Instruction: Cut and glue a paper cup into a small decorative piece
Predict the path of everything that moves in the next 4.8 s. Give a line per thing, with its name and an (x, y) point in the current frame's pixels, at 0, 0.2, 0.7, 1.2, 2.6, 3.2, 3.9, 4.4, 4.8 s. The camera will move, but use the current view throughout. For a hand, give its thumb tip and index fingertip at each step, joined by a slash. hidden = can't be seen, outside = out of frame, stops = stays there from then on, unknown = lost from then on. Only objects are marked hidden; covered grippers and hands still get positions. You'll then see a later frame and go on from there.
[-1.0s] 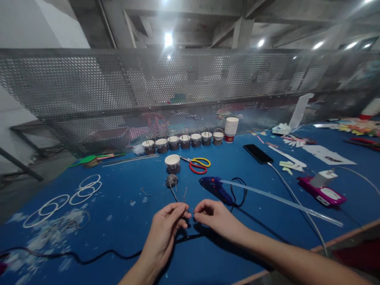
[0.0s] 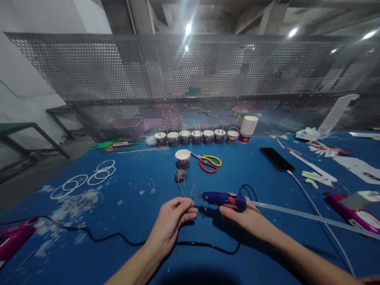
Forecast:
blue hot glue gun: (224, 199) (222, 201) (221, 203) (222, 203) (222, 203) (226, 195) (230, 187) stops
left hand: (196, 199)/(193, 204) (197, 199)/(194, 204) (197, 201)/(195, 206) (197, 201)/(194, 206) (197, 200)/(194, 205) (191, 197)/(189, 200) (195, 205)/(194, 209) (192, 201)/(190, 203) (187, 198)/(188, 203)

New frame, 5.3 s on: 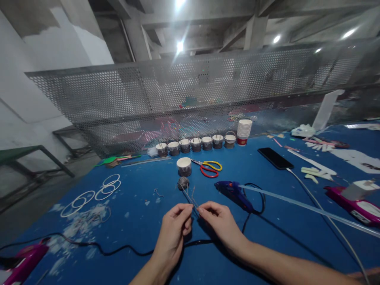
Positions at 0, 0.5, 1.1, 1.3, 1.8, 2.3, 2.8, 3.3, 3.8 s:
blue hot glue gun: (230, 189) (230, 189) (230, 189) (230, 189) (230, 189) (228, 185) (229, 195) (225, 206) (225, 208)
right hand: (196, 209)/(196, 216) (197, 209)/(198, 216) (198, 209)/(198, 215) (198, 210)/(199, 217) (226, 215)/(224, 220) (226, 191)/(226, 191) (226, 203)/(225, 200) (220, 214)/(227, 221) (221, 216)/(228, 223)

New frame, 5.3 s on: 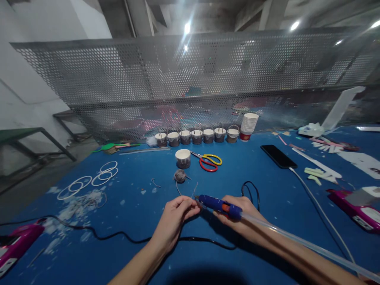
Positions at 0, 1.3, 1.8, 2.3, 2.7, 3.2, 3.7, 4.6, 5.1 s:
blue hot glue gun: (220, 206) (220, 206) (220, 209) (219, 208) (219, 208) (224, 200) (223, 182) stops
right hand: (217, 212)/(222, 217) (218, 212)/(225, 219) (217, 214)/(225, 221) (216, 214)/(225, 221) (216, 213)/(223, 219) (220, 208)/(227, 214) (220, 186)/(220, 185) (195, 202)/(195, 205) (198, 206)/(198, 206)

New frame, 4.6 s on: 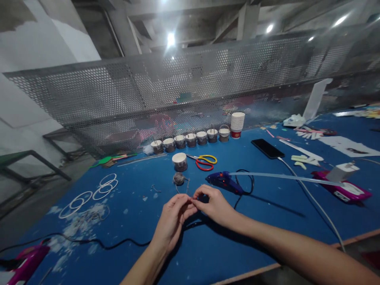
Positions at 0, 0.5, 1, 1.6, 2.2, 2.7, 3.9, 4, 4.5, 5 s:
right hand: (195, 201)/(194, 203) (197, 204)/(197, 204) (195, 205)/(194, 204) (194, 205)/(195, 208) (193, 206)/(195, 208) (194, 205)/(196, 207) (196, 206)/(198, 210) (197, 206)/(199, 210) (228, 195)/(230, 199) (221, 184)/(221, 188)

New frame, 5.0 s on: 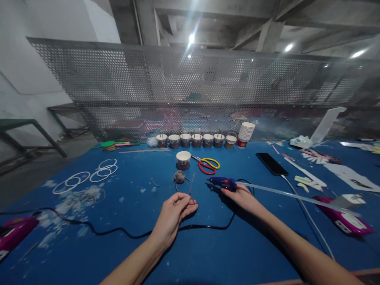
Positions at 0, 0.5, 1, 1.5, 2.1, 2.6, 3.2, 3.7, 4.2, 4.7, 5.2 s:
blue hot glue gun: (223, 184) (217, 197) (217, 196) (217, 198) (217, 200) (216, 199) (222, 193) (220, 185) (222, 188) stops
right hand: (222, 190)/(221, 194) (213, 204)/(218, 211) (213, 203)/(220, 210) (213, 204)/(221, 213) (214, 206)/(220, 214) (214, 207)/(220, 214) (219, 199)/(224, 211) (223, 193)/(226, 194) (197, 207)/(195, 204) (194, 201)/(194, 203) (194, 203)/(196, 205)

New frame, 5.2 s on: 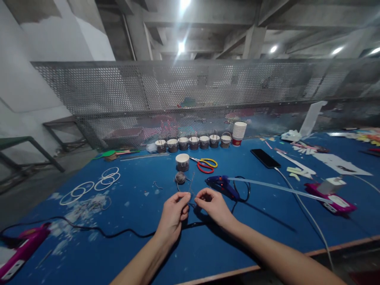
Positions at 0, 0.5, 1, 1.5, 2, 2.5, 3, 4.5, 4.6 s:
blue hot glue gun: (220, 183) (220, 183) (220, 183) (220, 183) (220, 183) (220, 183) (220, 183) (218, 191) (217, 190)
right hand: (195, 199)/(198, 201) (194, 201)/(194, 201) (195, 200)/(195, 200) (195, 200)/(196, 201) (195, 200)/(195, 201) (194, 200)/(195, 201) (196, 201)/(197, 203) (215, 199)/(221, 206) (215, 199)/(220, 205)

